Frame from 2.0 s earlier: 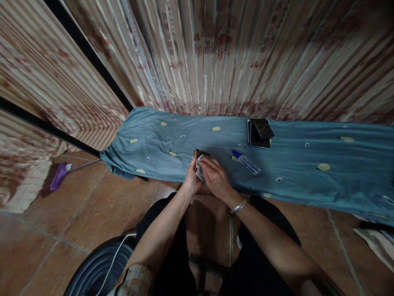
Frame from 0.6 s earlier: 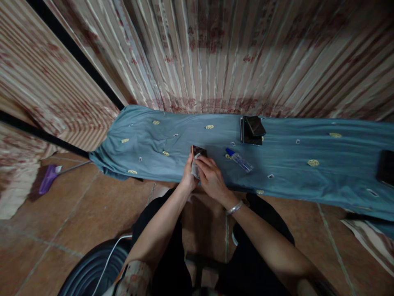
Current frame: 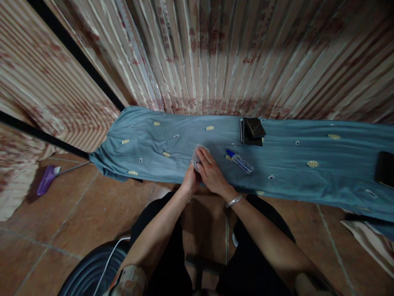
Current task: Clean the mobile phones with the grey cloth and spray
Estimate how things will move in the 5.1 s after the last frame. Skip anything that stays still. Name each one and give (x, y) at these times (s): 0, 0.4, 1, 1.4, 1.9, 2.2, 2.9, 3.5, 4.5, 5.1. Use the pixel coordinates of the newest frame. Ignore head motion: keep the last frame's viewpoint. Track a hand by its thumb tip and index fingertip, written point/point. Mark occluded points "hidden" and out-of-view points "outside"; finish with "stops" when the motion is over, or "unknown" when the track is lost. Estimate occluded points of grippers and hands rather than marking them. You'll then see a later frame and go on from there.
brown checkered flip phone: (201, 155) (202, 160) (205, 170) (204, 161) (205, 160) (206, 160) (199, 158) (199, 155) (202, 158) (198, 160)
grey cleaning cloth: (196, 156) (196, 159) (205, 158) (211, 157) (214, 156) (215, 156) (211, 163) (210, 167) (212, 163) (200, 163)
right hand: (197, 165)/(194, 149) (196, 173)/(187, 164) (207, 160)/(201, 147) (212, 157)/(207, 149) (212, 155)/(206, 153) (213, 152)/(208, 150) (209, 161)/(206, 164) (205, 162)/(206, 167) (212, 165)/(206, 156) (199, 170)/(198, 153)

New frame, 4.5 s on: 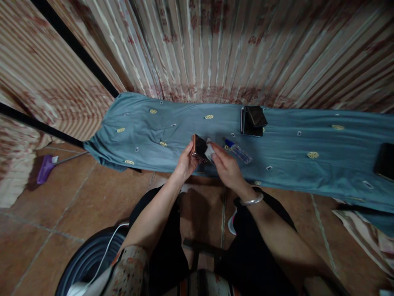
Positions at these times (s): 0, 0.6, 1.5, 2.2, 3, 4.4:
brown checkered flip phone: (199, 147) (196, 150) (202, 163) (199, 157) (202, 163) (205, 154)
grey cleaning cloth: (210, 152) (198, 152) (201, 153) (198, 154) (203, 153) (214, 149)
left hand: (194, 142)/(201, 143) (193, 146)/(203, 141) (200, 152)/(206, 154) (197, 151)/(203, 143) (200, 150)/(207, 150) (215, 165)/(203, 143)
right hand: (210, 155)/(204, 145) (197, 160)/(196, 142) (203, 154)/(198, 140) (199, 163)/(198, 143) (204, 157)/(199, 141) (214, 145)/(210, 146)

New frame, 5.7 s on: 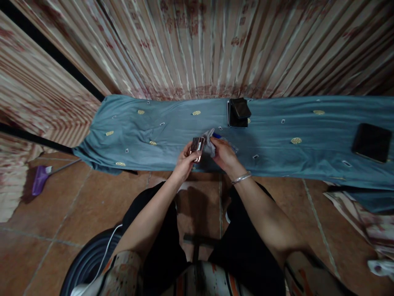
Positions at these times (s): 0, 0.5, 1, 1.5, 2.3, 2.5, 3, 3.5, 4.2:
brown checkered flip phone: (198, 148) (188, 154) (190, 143) (191, 153) (192, 153) (195, 156) (190, 150) (197, 159) (188, 152)
grey cleaning cloth: (209, 142) (190, 145) (182, 155) (191, 150) (191, 156) (191, 151) (188, 152) (193, 145) (191, 147)
left hand: (200, 151)/(195, 143) (185, 145)/(196, 141) (181, 145)/(192, 143) (188, 150)/(194, 148) (190, 150)/(196, 149) (192, 149)/(198, 147) (184, 150)/(191, 145) (193, 150)/(198, 146) (181, 146)/(189, 142)
right hand: (206, 134)/(202, 141) (188, 153)/(188, 136) (185, 163)/(180, 147) (194, 148)/(192, 138) (197, 151)/(186, 147) (197, 148)/(188, 142) (188, 154)/(185, 144) (194, 142)/(190, 140) (195, 149)/(188, 143)

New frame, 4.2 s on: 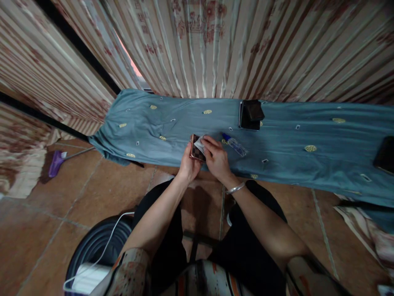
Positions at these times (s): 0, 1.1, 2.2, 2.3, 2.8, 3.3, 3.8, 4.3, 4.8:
brown checkered flip phone: (196, 149) (200, 144) (196, 143) (197, 143) (197, 143) (201, 152) (207, 157) (208, 155) (207, 150)
grey cleaning cloth: (200, 145) (207, 144) (195, 153) (194, 153) (201, 153) (199, 147) (209, 147) (210, 146) (214, 145)
left hand: (190, 143)/(198, 139) (192, 141)/(201, 137) (190, 142)/(197, 143) (191, 144)/(196, 145) (192, 141)/(199, 140) (198, 146)/(202, 141) (203, 147)/(210, 148) (205, 146)/(211, 147) (201, 144)/(208, 145)
right hand: (204, 147)/(197, 141) (209, 145)/(206, 136) (197, 156)/(193, 151) (196, 157)/(192, 151) (202, 156)/(198, 150) (203, 158)/(193, 147) (212, 146)/(206, 139) (214, 144)/(207, 140) (216, 143)/(210, 138)

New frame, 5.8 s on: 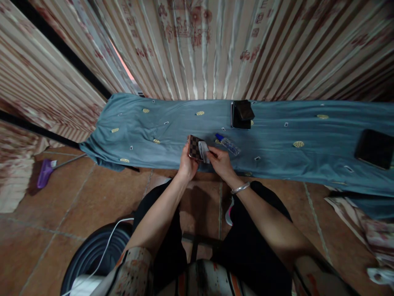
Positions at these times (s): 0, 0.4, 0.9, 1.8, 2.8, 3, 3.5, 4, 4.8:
grey cleaning cloth: (203, 150) (200, 156) (195, 154) (201, 147) (209, 142) (205, 146) (196, 154) (202, 152) (214, 148)
left hand: (187, 144)/(196, 143) (186, 142)/(194, 140) (191, 146)/(198, 144) (192, 145)/(203, 140) (191, 142)/(200, 141) (190, 142)/(197, 142) (190, 143)/(195, 145) (200, 143)/(199, 140) (212, 157)/(195, 133)
right hand: (205, 152)/(200, 148) (205, 159)/(198, 155) (200, 160)/(192, 151) (204, 157)/(193, 152) (210, 148)/(204, 139) (208, 151)/(201, 143) (197, 160)/(193, 151) (199, 158)/(196, 147) (205, 152)/(203, 150)

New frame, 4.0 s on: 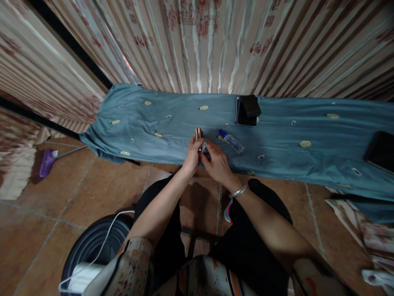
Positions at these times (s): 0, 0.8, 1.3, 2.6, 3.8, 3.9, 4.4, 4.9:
brown checkered flip phone: (199, 141) (204, 144) (206, 144) (199, 146) (199, 148) (200, 148) (201, 149) (207, 148)
grey cleaning cloth: (204, 148) (217, 144) (218, 156) hidden (209, 152) (209, 152) (213, 149) (227, 141)
left hand: (202, 139)/(202, 135) (214, 153)/(198, 128) (198, 134)/(202, 135) (187, 137)/(201, 138) (190, 139)/(203, 139) (190, 139)/(202, 140) (190, 141)/(204, 141) (195, 143)/(211, 145)
right hand: (201, 154)/(198, 142) (207, 148)/(205, 145) (213, 140)/(211, 142) unknown

